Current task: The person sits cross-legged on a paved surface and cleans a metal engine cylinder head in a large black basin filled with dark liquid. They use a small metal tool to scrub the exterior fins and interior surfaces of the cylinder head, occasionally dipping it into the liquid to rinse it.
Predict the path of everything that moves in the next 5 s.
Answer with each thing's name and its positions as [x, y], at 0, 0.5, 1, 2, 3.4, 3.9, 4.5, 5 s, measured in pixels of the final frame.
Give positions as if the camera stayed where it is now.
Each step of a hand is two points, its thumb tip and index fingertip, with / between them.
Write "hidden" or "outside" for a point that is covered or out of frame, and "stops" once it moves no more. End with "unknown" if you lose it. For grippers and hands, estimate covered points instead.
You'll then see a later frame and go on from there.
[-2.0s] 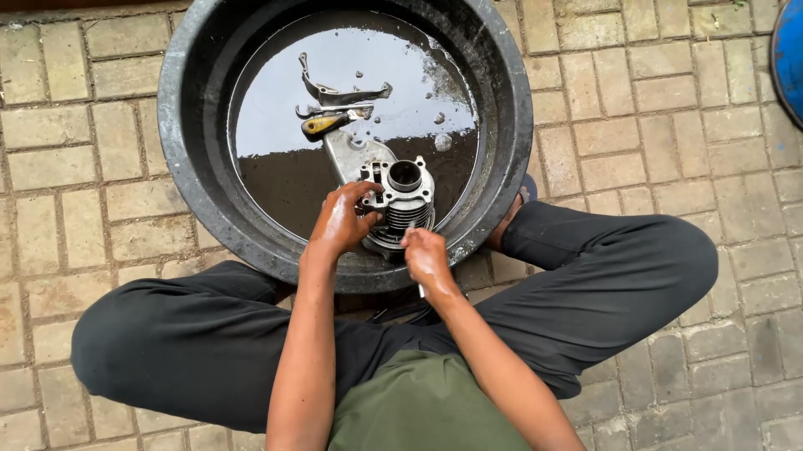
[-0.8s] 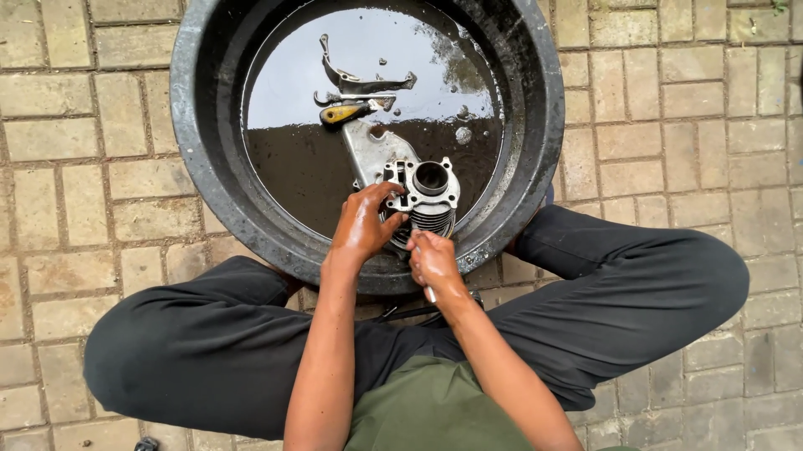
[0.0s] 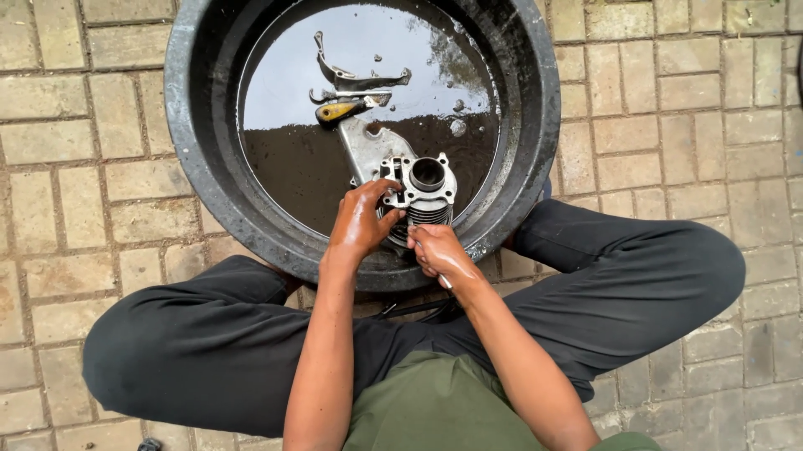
small thin metal scrubbing tool: [430, 259] [433, 259] [426, 264] [436, 265] [431, 269] [410, 267] [443, 264] [461, 265]
right hand: [413, 228]/[409, 244] [422, 226]/[415, 241] [416, 231]/[408, 247] [423, 231]/[417, 244] [417, 232]/[412, 251] [408, 228]/[399, 248] [446, 233]/[434, 245] [451, 226]/[443, 243]

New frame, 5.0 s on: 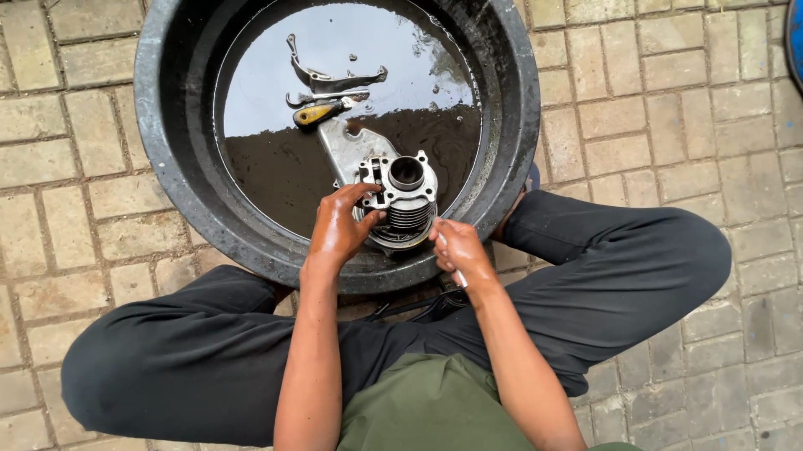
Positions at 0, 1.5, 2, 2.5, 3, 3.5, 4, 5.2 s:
finned metal engine cylinder head: [400, 192] [402, 192] [399, 190] [401, 192] [405, 197] [418, 190] [433, 128] [435, 134]
small thin metal scrubbing tool: [450, 257] [436, 257] [422, 262] [453, 251] [466, 210] [463, 180] hidden hidden
left hand: [381, 216]/[382, 190] [382, 216]/[384, 189] [382, 218]/[382, 190] [389, 211]/[381, 187] [408, 230]/[382, 158] [419, 222]/[403, 149] [416, 155]/[423, 94] [415, 159]/[429, 106]
right hand: [438, 218]/[431, 236] [426, 222]/[418, 240] [408, 230]/[402, 247] [439, 225]/[435, 244] [470, 197]/[458, 202] [437, 174]/[447, 187] [442, 134]/[456, 126] [438, 143]/[457, 134]

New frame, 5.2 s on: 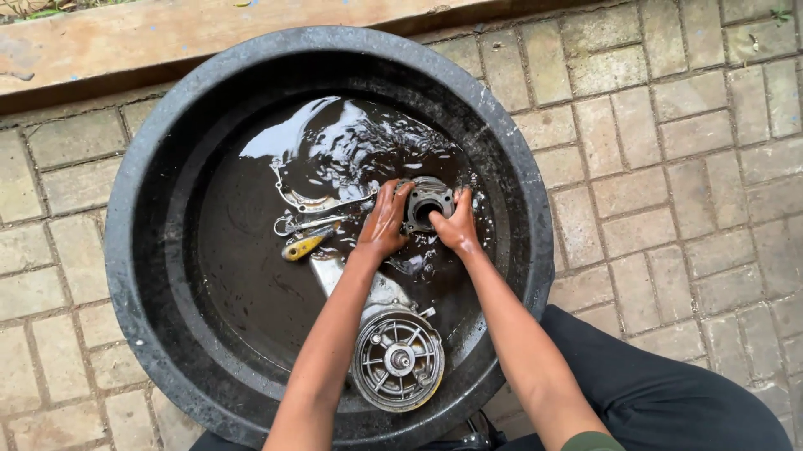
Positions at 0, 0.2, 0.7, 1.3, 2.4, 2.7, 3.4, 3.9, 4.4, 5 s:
finned metal engine cylinder head: [427, 207] [430, 206] [409, 207] [378, 228] [368, 277] [372, 308] [359, 312] [379, 295] [398, 292] [393, 287]
left hand: [406, 239]/[414, 182] [404, 239]/[409, 177] [401, 235]/[387, 168] [370, 251]/[347, 212] [400, 334]/[378, 270] [413, 361]/[373, 275] [369, 379]/[296, 264] [394, 335]/[344, 269] [404, 327]/[365, 260] [398, 324]/[359, 257]
right hand: [431, 213]/[452, 199] [432, 214]/[447, 203] [436, 168]/[431, 173] [417, 199]/[413, 191] [387, 237]/[364, 246] [414, 258]/[381, 271] [396, 255]/[370, 274] [394, 262]/[414, 258] [407, 267]/[429, 261] [413, 252]/[432, 254]

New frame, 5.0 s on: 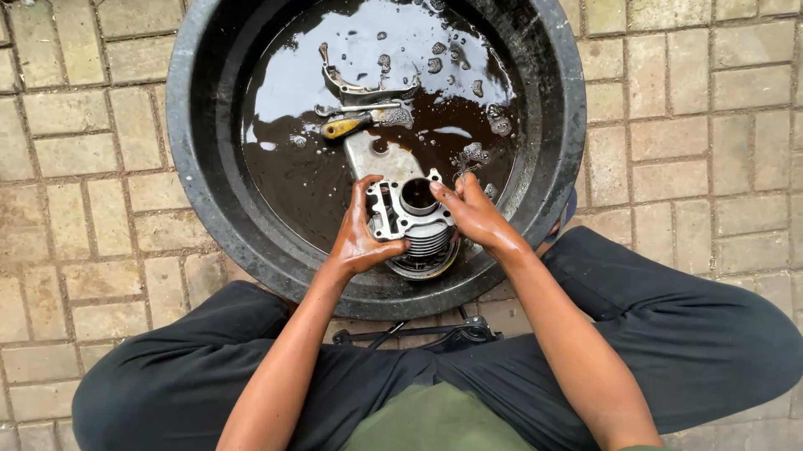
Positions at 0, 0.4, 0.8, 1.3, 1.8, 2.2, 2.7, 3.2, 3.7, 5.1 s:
small thin metal scrubbing tool: hidden [487, 181] [470, 270] [455, 276] [454, 275] [470, 254] [469, 250] [468, 231] [470, 219] [463, 285]
left hand: [411, 244]/[383, 175] [411, 248]/[379, 178] [409, 245]/[376, 178] [414, 242]/[396, 178] [419, 243]/[397, 179] [422, 257]/[398, 200] [423, 256]/[389, 211] [424, 256]/[394, 211] [427, 252]/[405, 200] [419, 236]/[396, 176]
right hand: [437, 183]/[454, 191] [487, 179]/[475, 197] [468, 241]/[453, 250] [455, 249]/[442, 262] [459, 247]/[445, 258] [472, 221]/[463, 233] [468, 220]/[456, 224] [463, 200]/[451, 210] [470, 210]/[459, 215] [469, 257]/[454, 261]

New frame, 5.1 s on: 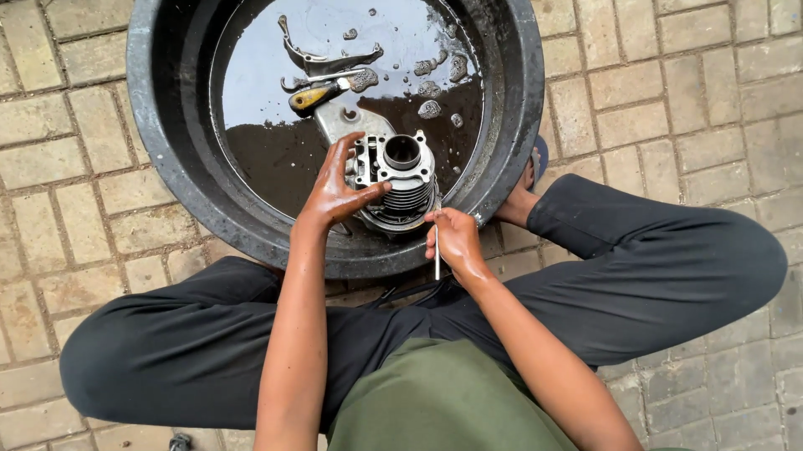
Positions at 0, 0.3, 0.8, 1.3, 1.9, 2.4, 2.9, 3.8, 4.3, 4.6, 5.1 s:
small thin metal scrubbing tool: [437, 241] [429, 240] [433, 251] [433, 253] [402, 254] [400, 259] [405, 258] [403, 258] [418, 259] [404, 259] [413, 260]
left hand: [391, 189]/[364, 134] [392, 185]/[367, 142] [397, 192]/[371, 148] [392, 193]/[367, 151] [391, 192]/[364, 147] [400, 193]/[367, 140] stops
right hand: [440, 213]/[426, 219] [433, 215]/[418, 224] [426, 222]/[414, 233] [421, 212]/[411, 229] [395, 220]/[382, 231] [403, 222]/[389, 235] [407, 221]/[393, 233] [406, 219]/[393, 231] [417, 218]/[404, 232] [399, 219]/[387, 233] [403, 217]/[395, 237]

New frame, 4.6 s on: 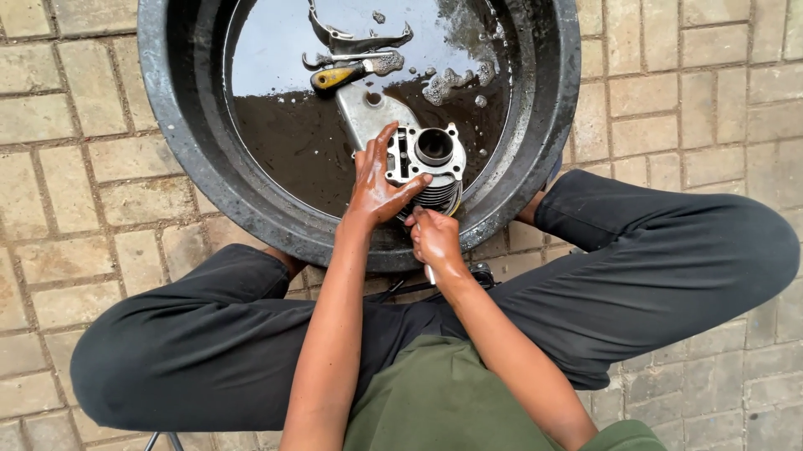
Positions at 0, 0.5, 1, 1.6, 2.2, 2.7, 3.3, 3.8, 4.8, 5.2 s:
small thin metal scrubbing tool: [424, 249] [432, 250] [435, 250] [436, 250] [445, 246] [448, 244] [489, 219] [508, 201] [466, 229] [467, 232]
right hand: [420, 208]/[408, 222] [424, 206]/[415, 227] [430, 207]/[421, 229] [434, 213]/[418, 222] [447, 209]/[432, 219] [442, 205]/[431, 217] [464, 196]/[462, 207] [488, 182]/[485, 190] [453, 195]/[445, 210] [451, 199]/[445, 215]

